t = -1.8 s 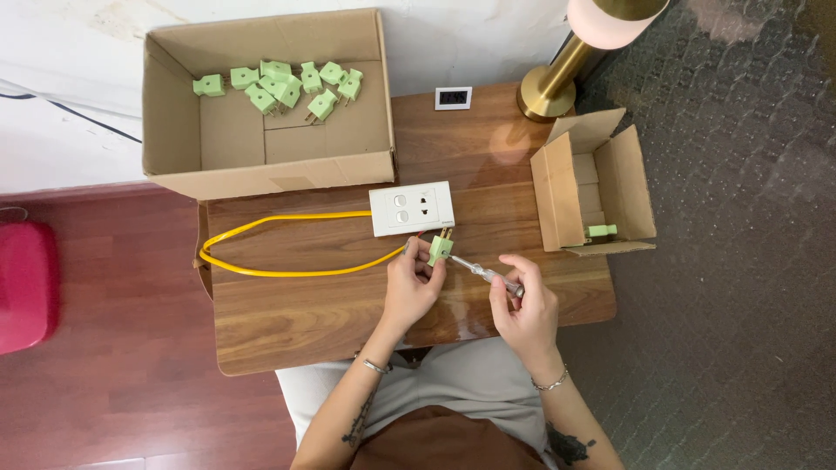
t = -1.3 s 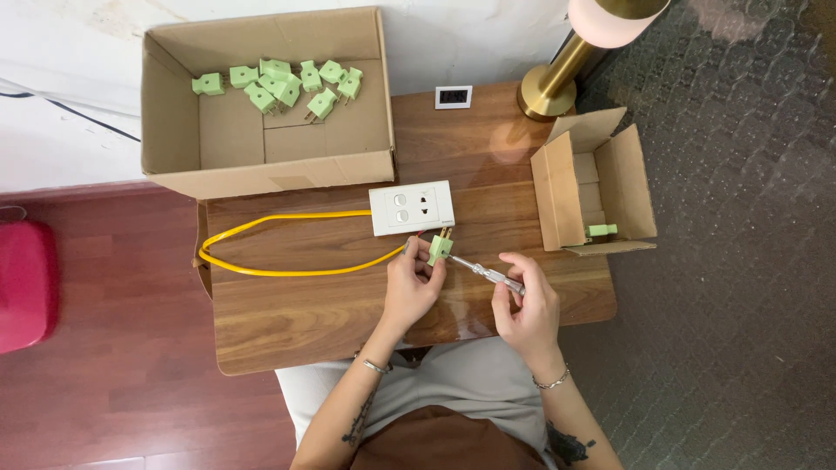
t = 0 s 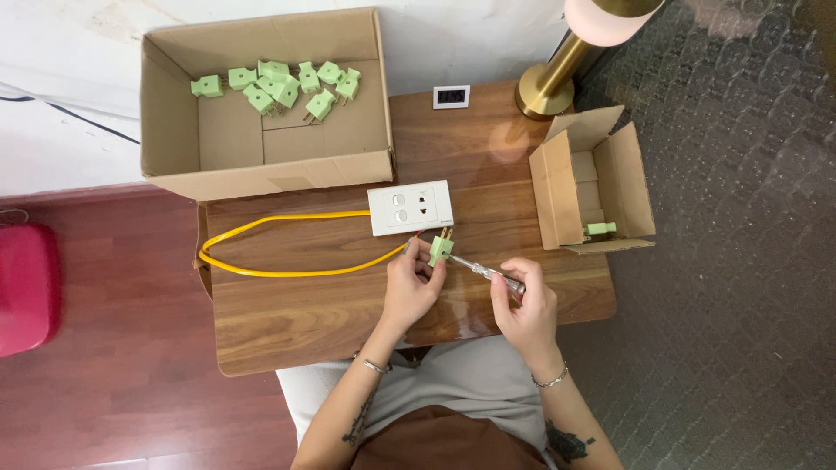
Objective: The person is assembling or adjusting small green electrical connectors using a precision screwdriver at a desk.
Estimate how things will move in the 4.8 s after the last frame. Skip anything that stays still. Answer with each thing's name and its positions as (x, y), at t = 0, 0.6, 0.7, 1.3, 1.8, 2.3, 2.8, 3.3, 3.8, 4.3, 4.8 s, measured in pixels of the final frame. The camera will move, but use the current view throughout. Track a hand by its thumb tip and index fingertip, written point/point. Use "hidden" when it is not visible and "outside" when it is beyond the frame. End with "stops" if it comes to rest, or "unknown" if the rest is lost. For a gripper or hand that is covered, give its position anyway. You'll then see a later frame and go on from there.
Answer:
right hand: (495, 276)/(502, 269) (489, 281)/(493, 272) (489, 278)/(493, 270) (493, 281)/(494, 277) (493, 283)/(495, 279) (482, 283)/(486, 280) (483, 281)/(489, 272) (487, 278)/(493, 260) (488, 285)/(489, 266) (483, 279)/(488, 276) (483, 280)/(492, 268)

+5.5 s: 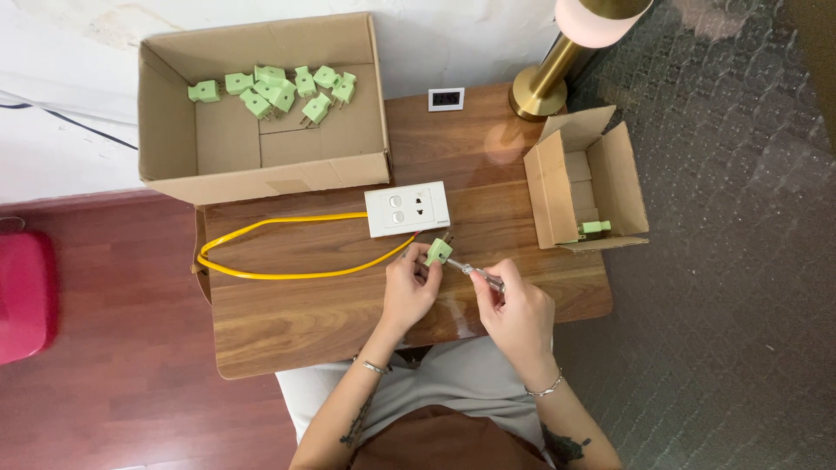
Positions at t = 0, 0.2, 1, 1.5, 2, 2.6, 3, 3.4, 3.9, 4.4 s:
clear-handled screwdriver: (475, 273) (475, 272) (474, 272) (475, 277) (473, 275) (471, 272) (471, 271) (474, 270) (477, 271) (493, 269)
right hand: (474, 277)/(487, 280) (476, 274)/(491, 280) (470, 276)/(483, 276) (474, 285)/(482, 279) (474, 282)/(480, 280) (469, 275)/(482, 276) (469, 270)/(487, 280) (472, 270)/(490, 280) (476, 272)/(492, 280) (499, 278)/(505, 277)

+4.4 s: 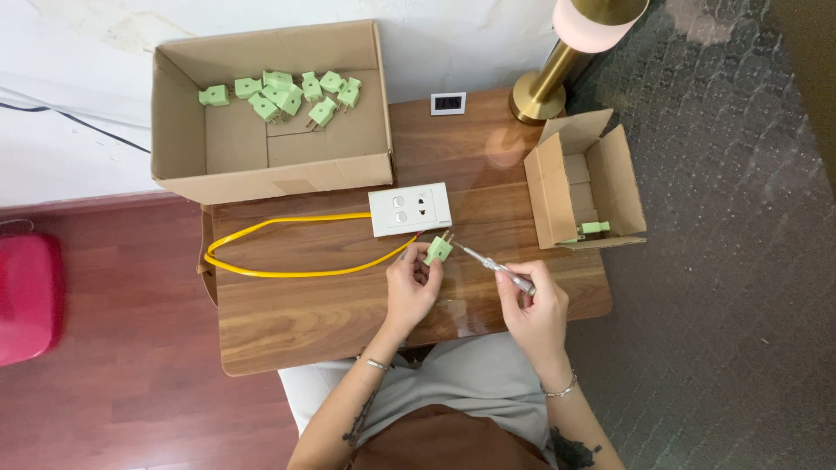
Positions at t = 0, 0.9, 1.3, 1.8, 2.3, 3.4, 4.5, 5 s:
clear-handled screwdriver: (494, 266) (478, 207) stops
green electrical plug: (439, 249) (440, 256) (462, 252) (601, 180) hidden hidden hidden hidden
left hand: (434, 263)/(433, 254) (436, 266)/(436, 256) (461, 257)/(465, 244) (584, 194)/(613, 174) (577, 211)/(590, 214) (570, 221)/(575, 222) (465, 100)/(451, 113) (312, 126)/(309, 117)
right hand: (499, 274)/(506, 273) (474, 224)/(488, 222) (492, 216)/(506, 203) (495, 214)/(508, 200) (496, 218)/(510, 203) (496, 212)/(506, 203) stops

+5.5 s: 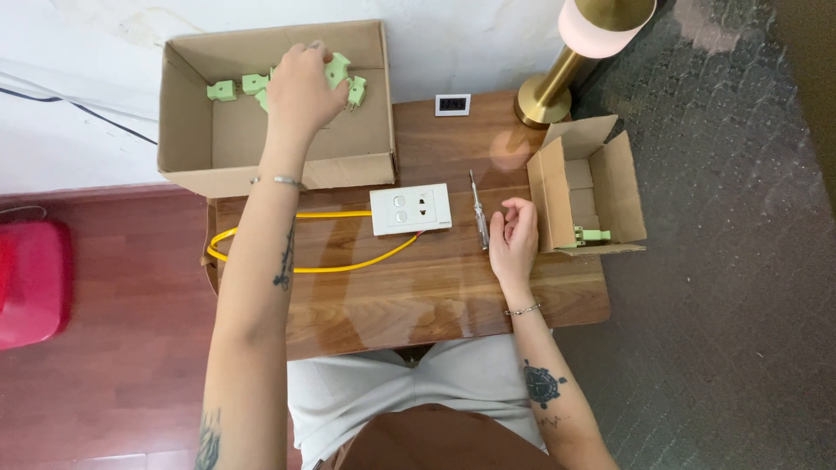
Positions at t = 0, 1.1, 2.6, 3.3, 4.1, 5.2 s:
clear-handled screwdriver: (478, 210) (478, 210) (502, 234) (461, 238) (451, 241) (442, 257)
green electrical plug: (336, 70) (439, 255) (440, 258) (440, 258) stops
left hand: (344, 83)/(328, 65) (439, 269)/(438, 258) (443, 270)/(437, 249) (443, 270)/(437, 250) (443, 269)/(436, 252) (437, 275)/(437, 252)
right hand: (501, 215)/(504, 207) (497, 216)/(504, 207) (488, 232)/(500, 231) (449, 238)/(453, 232) (433, 243)/(440, 237) (436, 263)/(430, 222)

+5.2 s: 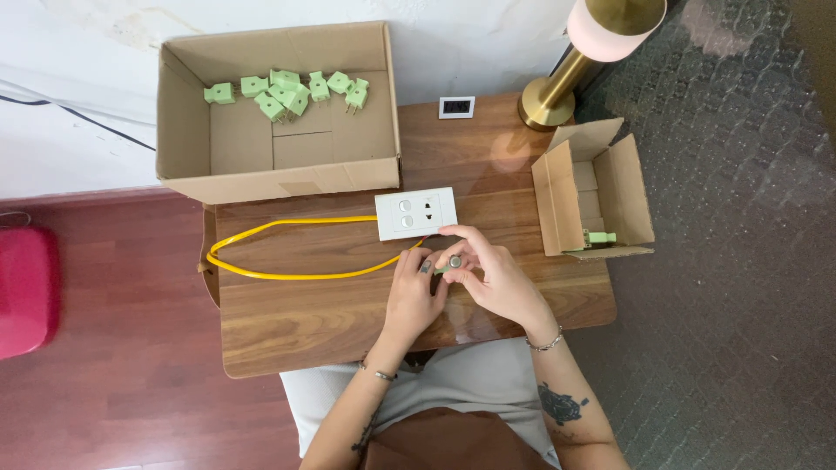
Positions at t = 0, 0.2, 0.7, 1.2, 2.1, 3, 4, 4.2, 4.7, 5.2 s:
clear-handled screwdriver: (452, 262) (456, 255) (462, 251) (461, 248) (462, 245) (461, 250) (460, 252) (457, 250) (460, 255) (461, 257)
right hand: (448, 270)/(441, 229) (443, 261)/(453, 258) (461, 249)/(449, 256) (453, 254)/(456, 247) (453, 248)/(460, 242) (465, 250)/(446, 248) (461, 252)/(443, 251) (452, 264)/(447, 230) (447, 262)/(449, 254) (443, 271)/(448, 245)

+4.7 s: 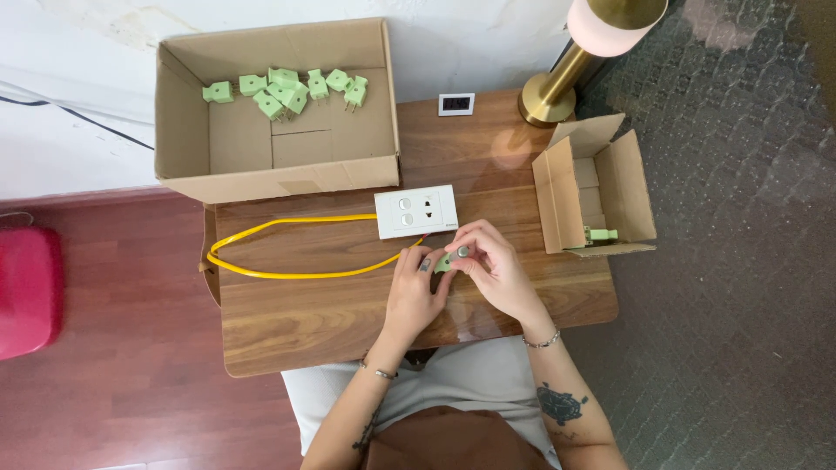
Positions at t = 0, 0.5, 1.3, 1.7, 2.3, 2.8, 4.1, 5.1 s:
right hand: (447, 261)/(449, 252) (443, 269)/(448, 244) (449, 269)/(454, 233) (452, 261)/(456, 256) (444, 268)/(450, 248) (461, 254)/(443, 242) (448, 267)/(445, 234) (447, 266)/(452, 247)

